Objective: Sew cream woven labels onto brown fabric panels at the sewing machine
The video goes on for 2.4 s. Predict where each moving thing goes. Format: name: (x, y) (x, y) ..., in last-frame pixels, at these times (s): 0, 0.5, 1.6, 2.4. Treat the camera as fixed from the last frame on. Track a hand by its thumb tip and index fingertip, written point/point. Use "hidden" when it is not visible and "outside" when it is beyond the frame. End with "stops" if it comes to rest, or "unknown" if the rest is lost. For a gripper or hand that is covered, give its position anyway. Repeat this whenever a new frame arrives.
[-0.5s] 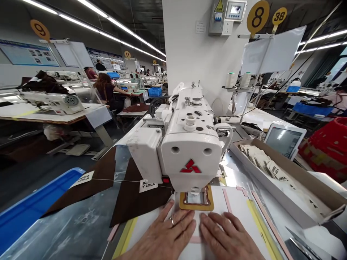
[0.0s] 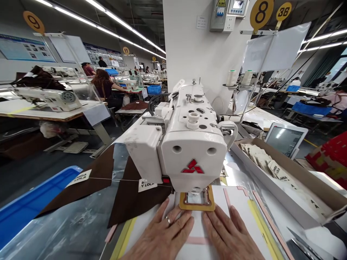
left hand: outside/(198, 219) (189, 258)/(202, 229) outside/(202, 234) outside/(195, 211)
right hand: (209, 245)/(202, 217) outside/(206, 229) outside/(205, 230) outside/(202, 217)

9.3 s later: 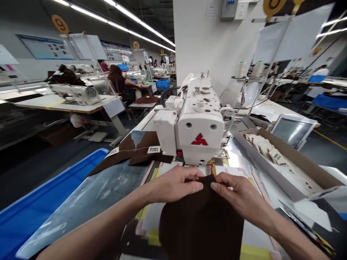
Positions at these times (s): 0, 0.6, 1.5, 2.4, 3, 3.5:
brown fabric panel: (202, 224) (199, 212) (209, 214) (196, 201) (198, 195) (197, 196)
left hand: (202, 187)/(204, 188) (196, 191)/(200, 169) (190, 189)/(200, 191) (178, 181)/(167, 185) (185, 168)/(178, 173) (187, 152)/(186, 155)
right hand: (212, 183)/(219, 195) (207, 220)/(208, 188) (222, 192)/(206, 188) (224, 189)/(230, 196) (222, 173)/(230, 178) (222, 172)/(227, 178)

